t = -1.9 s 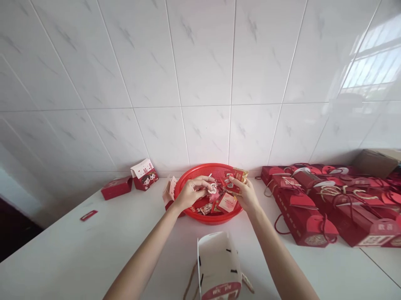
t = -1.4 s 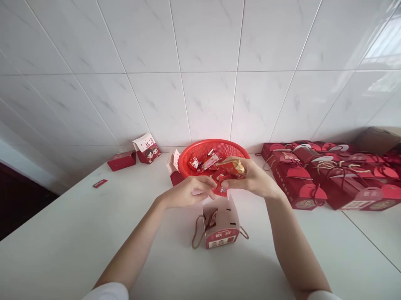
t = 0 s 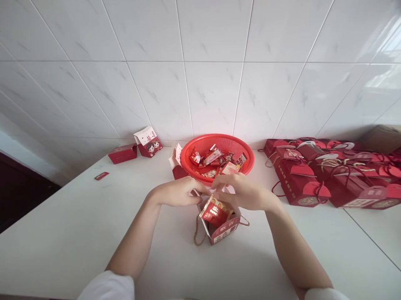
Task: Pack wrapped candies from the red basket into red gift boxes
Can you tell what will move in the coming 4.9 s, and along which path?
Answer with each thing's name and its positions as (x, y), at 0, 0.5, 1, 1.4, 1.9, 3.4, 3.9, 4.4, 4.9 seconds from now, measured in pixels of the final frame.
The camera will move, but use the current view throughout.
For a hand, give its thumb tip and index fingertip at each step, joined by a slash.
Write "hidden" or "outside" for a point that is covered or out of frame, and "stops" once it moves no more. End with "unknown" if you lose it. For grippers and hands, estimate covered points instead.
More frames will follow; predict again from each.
red gift box with rope handles: (221, 222) (226, 209) (224, 212) (218, 211) (217, 211) (220, 209) (221, 212) (224, 212) (225, 216)
left hand: (206, 203)/(214, 204) (213, 190)/(225, 187) (215, 200)/(219, 192) (220, 201)/(222, 191) (216, 199)/(214, 200) (221, 204)/(215, 204) (216, 208)/(216, 202) (211, 210)/(221, 197) (228, 182)/(232, 170)
right hand: (218, 195)/(214, 197) (232, 187)/(227, 185) (240, 207)/(236, 198) (229, 222)/(224, 208) (226, 224)/(223, 213) (227, 211)/(244, 218) (236, 200)/(242, 203) (225, 217)/(228, 211) (229, 191)/(233, 191)

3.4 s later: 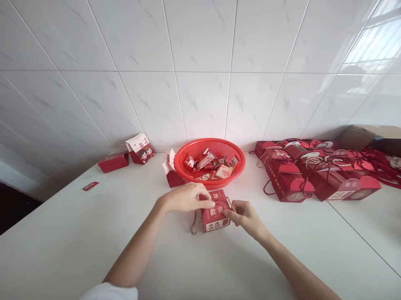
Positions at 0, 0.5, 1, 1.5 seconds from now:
left hand: (215, 205)/(210, 205) (210, 209)/(211, 204) (206, 211)/(215, 199) (219, 181)/(223, 170)
right hand: (221, 211)/(238, 217) (228, 198)/(235, 202) (219, 217)/(222, 210) (221, 190)/(225, 190)

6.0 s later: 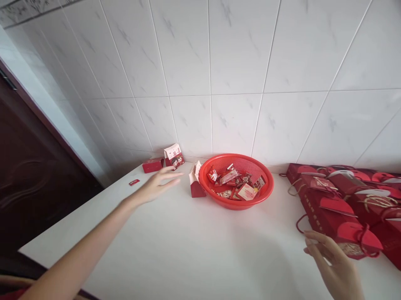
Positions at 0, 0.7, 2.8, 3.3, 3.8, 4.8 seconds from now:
gift box with cartoon wedding couple: (197, 182) (176, 197) (242, 236) (242, 236) (234, 233) (234, 238)
left hand: (180, 180)/(181, 176) (172, 166)/(177, 168) unknown
right hand: (305, 239)/(305, 238) (299, 240)/(298, 238) (279, 248)/(278, 238) (258, 225)/(255, 211) (242, 213)/(241, 214) (257, 183)/(253, 190)

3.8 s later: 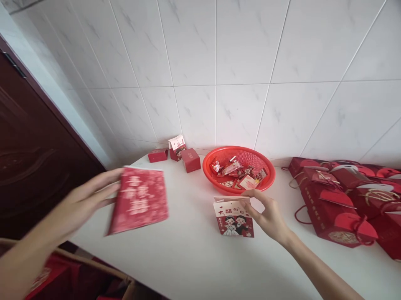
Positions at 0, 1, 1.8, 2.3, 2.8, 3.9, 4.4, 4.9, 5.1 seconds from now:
pale pink and yellow snack packet: (249, 182) (249, 182) (249, 182) (249, 182) (249, 178) (264, 154) stops
small dark red and white candy: hidden hidden hidden hidden hidden hidden (247, 170) (252, 149) (257, 153)
right hand: (243, 199)/(242, 200) (258, 172)/(254, 179) (247, 166)/(247, 167) (254, 162)/(255, 159) (258, 160)/(259, 158) (263, 158)/(263, 158) (264, 158)/(265, 157) (266, 159)/(272, 151) (264, 157)/(265, 150)

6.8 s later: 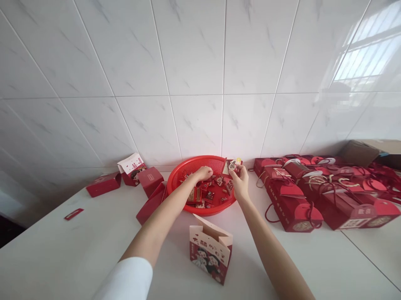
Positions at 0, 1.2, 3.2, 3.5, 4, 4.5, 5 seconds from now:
pale pink and yellow snack packet: (232, 167) (233, 166) (231, 167) (230, 166) (227, 166) (212, 166) (205, 178)
small dark red and white candy: (232, 166) (233, 165) (232, 166) (231, 165) (229, 165) (216, 167) (213, 180)
orange-red wrapped candy: hidden hidden hidden hidden (194, 192) (204, 177) (201, 193)
left hand: (214, 176)/(209, 179) (223, 197)/(220, 192) (195, 192)/(200, 189) (189, 194)/(192, 191) (191, 202)/(187, 197) (201, 179)/(203, 174) (199, 198)/(198, 191)
right hand: (231, 168)/(234, 167) (231, 168)/(233, 167) (230, 166)/(232, 168) (229, 166)/(231, 168) (227, 166)/(229, 167) (214, 173)/(215, 172) (209, 188)/(210, 185)

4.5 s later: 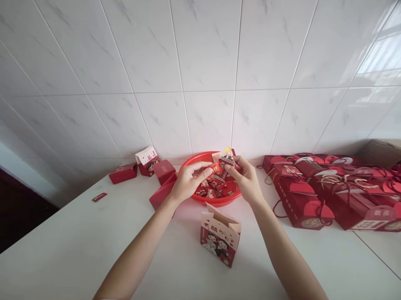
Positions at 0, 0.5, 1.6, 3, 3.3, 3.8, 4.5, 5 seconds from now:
gift box with cartoon wedding couple: (220, 237) (220, 237) (225, 222) stops
pale pink and yellow snack packet: (224, 157) (218, 168) (218, 183) (219, 196) (219, 198) (219, 204) (218, 205) hidden
small dark red and white candy: (227, 159) (226, 170) hidden hidden hidden hidden hidden hidden
orange-red wrapped candy: (216, 168) (214, 181) (223, 202) hidden hidden hidden hidden hidden
left hand: (214, 169)/(215, 165) (212, 186)/(211, 180) (222, 217)/(222, 196) (224, 215)/(224, 193) (223, 216)/(223, 195) (224, 215)/(227, 195) (225, 216)/(227, 196) (224, 211)/(226, 199)
right hand: (226, 164)/(226, 164) (222, 176)/(222, 174) (226, 193)/(220, 192) (230, 188)/(216, 188) (234, 193)/(224, 202) (229, 195)/(222, 198) (227, 201)/(222, 204) (236, 193)/(231, 194)

